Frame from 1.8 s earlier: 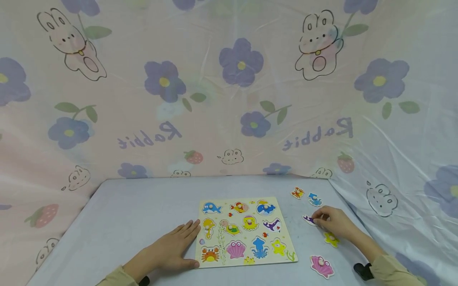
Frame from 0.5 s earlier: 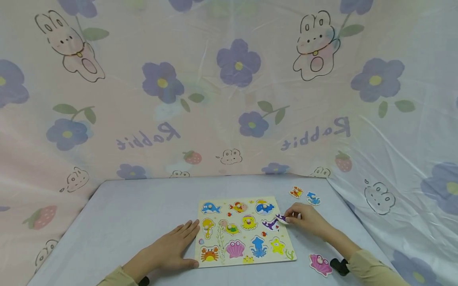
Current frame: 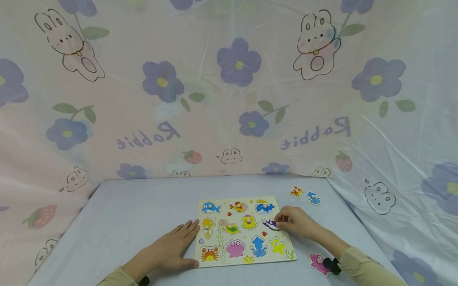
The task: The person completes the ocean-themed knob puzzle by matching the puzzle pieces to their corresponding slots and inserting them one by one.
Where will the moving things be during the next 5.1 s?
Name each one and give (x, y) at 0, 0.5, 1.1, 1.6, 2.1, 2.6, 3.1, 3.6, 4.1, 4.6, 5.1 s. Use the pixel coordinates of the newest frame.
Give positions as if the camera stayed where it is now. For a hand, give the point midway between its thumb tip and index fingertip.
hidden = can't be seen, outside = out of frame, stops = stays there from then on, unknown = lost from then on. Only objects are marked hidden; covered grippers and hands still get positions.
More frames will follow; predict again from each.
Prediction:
orange crab puzzle piece: (296, 191) (296, 191) (296, 191) (296, 191) (296, 192) (296, 192) (296, 193) (291, 192) (266, 205) (239, 221) (217, 241)
right hand: (278, 225) (274, 227) (273, 227) (289, 205) (299, 191) (299, 192) (299, 192) (294, 192) (271, 205) (241, 223) (219, 242)

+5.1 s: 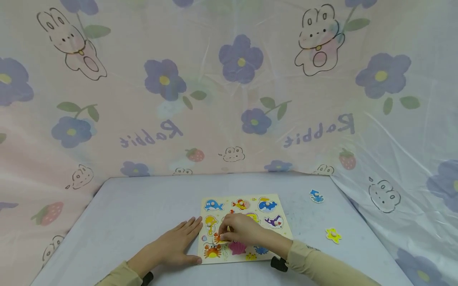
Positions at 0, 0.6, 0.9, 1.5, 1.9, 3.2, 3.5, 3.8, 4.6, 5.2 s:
orange crab puzzle piece: (220, 238) (213, 250) stops
pink shell puzzle piece: (324, 262) (324, 262) (324, 262) (324, 262) (324, 262) (324, 262) (324, 262) (322, 262) (316, 257) (271, 246)
right hand: (222, 239) (213, 251) (212, 252) (211, 254) (210, 254) (303, 232) (320, 252) (325, 263) (317, 257) (270, 246)

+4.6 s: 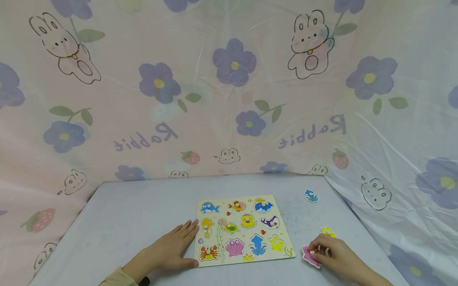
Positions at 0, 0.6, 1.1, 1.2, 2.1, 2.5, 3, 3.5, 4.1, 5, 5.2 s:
pink shell puzzle piece: (312, 256) (268, 246) (242, 247) (241, 247) (234, 248) stops
right hand: (312, 255) (267, 246) (241, 247) (239, 247) (232, 249) (232, 249) (244, 234) (289, 209) (316, 196) stops

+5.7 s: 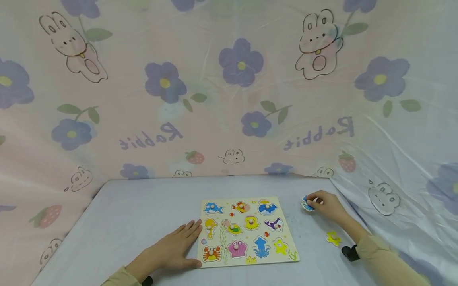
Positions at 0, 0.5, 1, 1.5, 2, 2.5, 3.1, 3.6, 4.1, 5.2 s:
blue squid puzzle piece: (308, 204) (292, 217) (275, 234) (264, 244) (262, 248) stops
right hand: (310, 203) (293, 218) (275, 234) (263, 243) (260, 248) (260, 248) (260, 248) (259, 249) (272, 237) (330, 229)

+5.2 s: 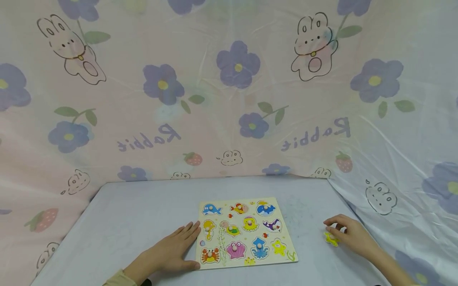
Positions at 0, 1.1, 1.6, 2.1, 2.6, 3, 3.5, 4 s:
yellow starfish puzzle piece: (331, 238) (331, 238) (322, 235) (301, 235) (285, 245) (280, 248) (279, 248) hidden
right hand: (328, 228) (334, 241) (324, 236) (302, 237) (286, 245) (281, 247) (279, 248) unknown

